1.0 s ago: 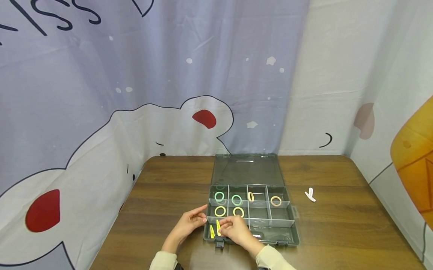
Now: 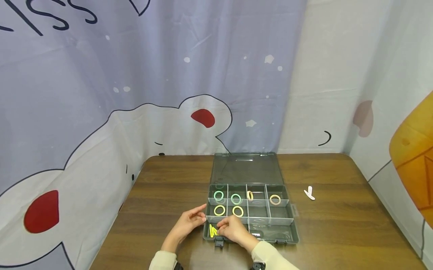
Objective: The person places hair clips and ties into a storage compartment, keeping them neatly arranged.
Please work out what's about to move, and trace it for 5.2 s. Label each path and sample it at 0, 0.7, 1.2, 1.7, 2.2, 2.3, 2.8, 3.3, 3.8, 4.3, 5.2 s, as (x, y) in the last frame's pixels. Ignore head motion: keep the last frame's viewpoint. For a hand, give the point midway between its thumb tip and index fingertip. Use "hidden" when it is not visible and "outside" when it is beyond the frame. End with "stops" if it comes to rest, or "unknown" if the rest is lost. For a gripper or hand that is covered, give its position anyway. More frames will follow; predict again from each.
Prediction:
white hair clip: (310, 191) (310, 191) (310, 191) (310, 191) (310, 191) (310, 191) (310, 191) (310, 191) (311, 191) (314, 188) (287, 186)
right hand: (215, 229) (218, 222) (247, 191) (282, 176) (307, 176) (308, 179) (307, 187) (305, 189) (307, 187) (309, 183) (284, 182)

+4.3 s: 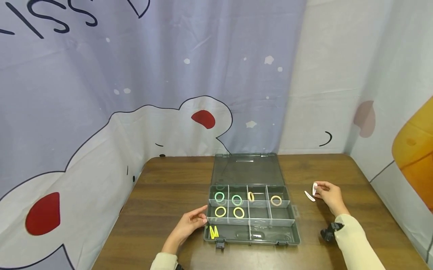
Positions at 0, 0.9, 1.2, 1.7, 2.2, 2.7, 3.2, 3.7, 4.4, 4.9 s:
white hair clip: (315, 189) (288, 187) (268, 192) (237, 213) (226, 225) (222, 229) stops
right hand: (310, 184) (285, 183) (265, 189) (235, 209) (226, 220) (221, 225) (224, 227) (225, 228) (227, 225) (247, 200)

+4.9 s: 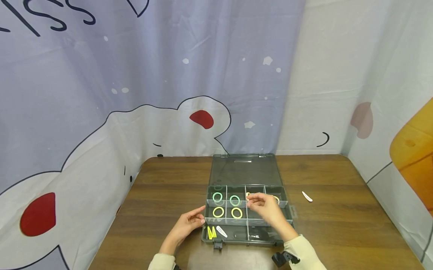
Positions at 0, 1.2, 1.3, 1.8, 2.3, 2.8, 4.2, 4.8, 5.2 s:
white hair clip: (307, 197) (307, 197) (307, 197) (306, 195) (306, 195) (307, 191) (260, 196) (236, 211) (227, 220)
right hand: (245, 200) (305, 189) (305, 190) (304, 195) (304, 197) (305, 191) (257, 194) (234, 209) (226, 218)

